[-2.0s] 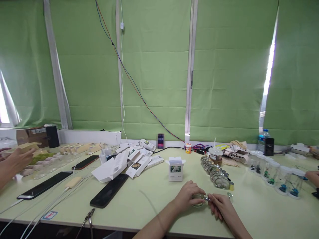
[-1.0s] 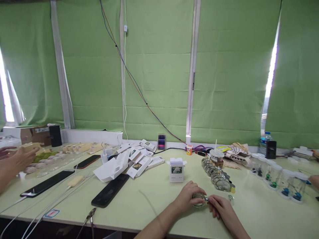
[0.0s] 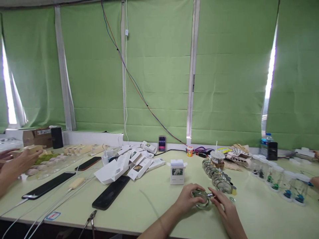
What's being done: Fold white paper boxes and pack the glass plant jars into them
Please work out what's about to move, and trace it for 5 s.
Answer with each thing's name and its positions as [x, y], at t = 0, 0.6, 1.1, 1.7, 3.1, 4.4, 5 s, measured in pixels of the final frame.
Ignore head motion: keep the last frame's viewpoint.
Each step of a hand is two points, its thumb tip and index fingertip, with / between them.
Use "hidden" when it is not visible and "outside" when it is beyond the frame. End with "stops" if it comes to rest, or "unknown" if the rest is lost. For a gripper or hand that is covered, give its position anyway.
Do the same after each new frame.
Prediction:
round glass jar: [201, 199] [203, 200] [201, 199] [199, 196] [182, 170] hidden hidden
small silver cap: [210, 195] [219, 189] hidden hidden hidden hidden hidden
white paper box with green picture: [177, 173] [177, 173] [177, 173] [177, 173] [183, 180] stops
left hand: [207, 202]/[206, 192] [208, 203]/[204, 191] [205, 200]/[201, 190] [166, 168]/[165, 167] [182, 176]/[179, 172] stops
right hand: [213, 196]/[208, 190] [221, 191]/[218, 187] [208, 200]/[203, 183] [205, 198]/[197, 180] [188, 171]/[185, 161] [190, 172]/[193, 167] [191, 172]/[191, 166]

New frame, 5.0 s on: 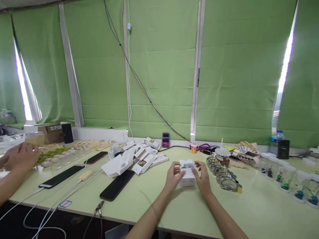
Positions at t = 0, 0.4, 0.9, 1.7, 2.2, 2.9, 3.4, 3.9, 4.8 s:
left hand: [185, 171]/[181, 166] [185, 171]/[180, 161] [185, 171]/[182, 162] [180, 167]/[183, 167] [182, 168]/[179, 163] [181, 171]/[184, 168] [182, 175]/[187, 170] [180, 174]/[185, 169] [184, 178]/[189, 174]
right hand: [194, 168]/[195, 162] [196, 165]/[197, 156] [195, 167]/[193, 164] [195, 166]/[195, 162] [196, 165]/[193, 168] [199, 168]/[192, 167] [191, 171]/[187, 165] [196, 169]/[191, 165] [198, 166]/[194, 165]

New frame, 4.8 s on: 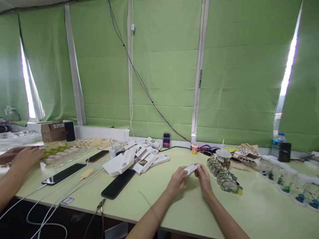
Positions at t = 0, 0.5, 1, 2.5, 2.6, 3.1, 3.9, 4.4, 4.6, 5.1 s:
white paper box with green picture: [190, 172] [193, 175] [193, 178] [188, 176] [187, 175] [187, 174] [189, 172] [187, 171] [186, 171] [184, 156]
left hand: [185, 178]/[190, 174] [189, 181]/[193, 179] [189, 184]/[192, 174] [182, 170]/[184, 166] [181, 168]/[184, 165] [183, 169]/[179, 163] [184, 173]/[182, 172] [182, 173]/[181, 170] [181, 175]/[182, 170] [170, 175]/[176, 169]

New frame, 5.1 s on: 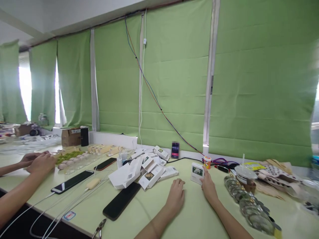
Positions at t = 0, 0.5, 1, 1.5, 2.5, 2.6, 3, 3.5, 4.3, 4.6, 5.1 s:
white paper box with yellow picture: [151, 177] [154, 174] [170, 180] [194, 194] [195, 189] [194, 189] [196, 201] [198, 178] [186, 181] [195, 180] [191, 181]
left hand: [180, 193]/[186, 186] [154, 180]/[149, 174] [172, 188]/[166, 175] [187, 180]/[189, 184] [185, 180]/[186, 182] [188, 184]/[187, 186] [190, 185]/[189, 187] [187, 183]/[189, 182] [183, 181]/[176, 176] [192, 188]/[189, 188] [192, 190]/[181, 183]
right hand: [203, 180]/[202, 167] [203, 179]/[209, 165] [200, 187]/[199, 185] [200, 185]/[199, 184] [205, 185]/[208, 175] [205, 186]/[212, 176] [204, 185]/[203, 181] [206, 184]/[204, 187] [193, 199]/[189, 197] [192, 202]/[188, 202] [190, 211]/[186, 212]

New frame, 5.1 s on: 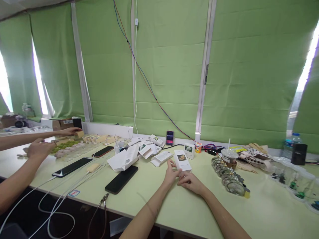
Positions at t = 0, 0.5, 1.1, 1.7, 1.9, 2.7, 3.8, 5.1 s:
left hand: [183, 169]/[174, 164] [183, 173]/[180, 161] [183, 171]/[180, 162] [183, 170]/[180, 164] [183, 170]/[179, 163] [184, 171]/[182, 160] [184, 174]/[182, 160] [186, 174]/[183, 161]
right hand: [181, 185]/[177, 185] [182, 184]/[178, 186] [185, 172]/[184, 178] [193, 165]/[193, 164] [192, 167]/[193, 168] [191, 167]/[190, 160] stops

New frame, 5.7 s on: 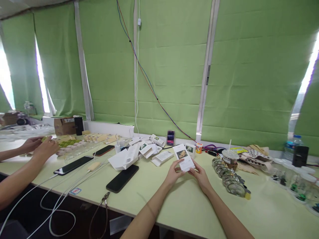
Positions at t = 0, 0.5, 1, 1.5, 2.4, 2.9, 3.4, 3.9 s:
left hand: [187, 173]/[184, 160] [185, 172]/[183, 160] [187, 172]/[184, 162] [186, 173]/[184, 162] [180, 164]/[180, 162] [180, 164]/[179, 163] [179, 163]/[178, 164] [183, 166]/[184, 161]
right hand: [191, 168]/[191, 158] [190, 168]/[191, 158] [191, 168]/[191, 159] [191, 167]/[190, 157] [188, 170]/[187, 164] [187, 171]/[186, 165] [187, 170]/[185, 166] [191, 169]/[186, 170]

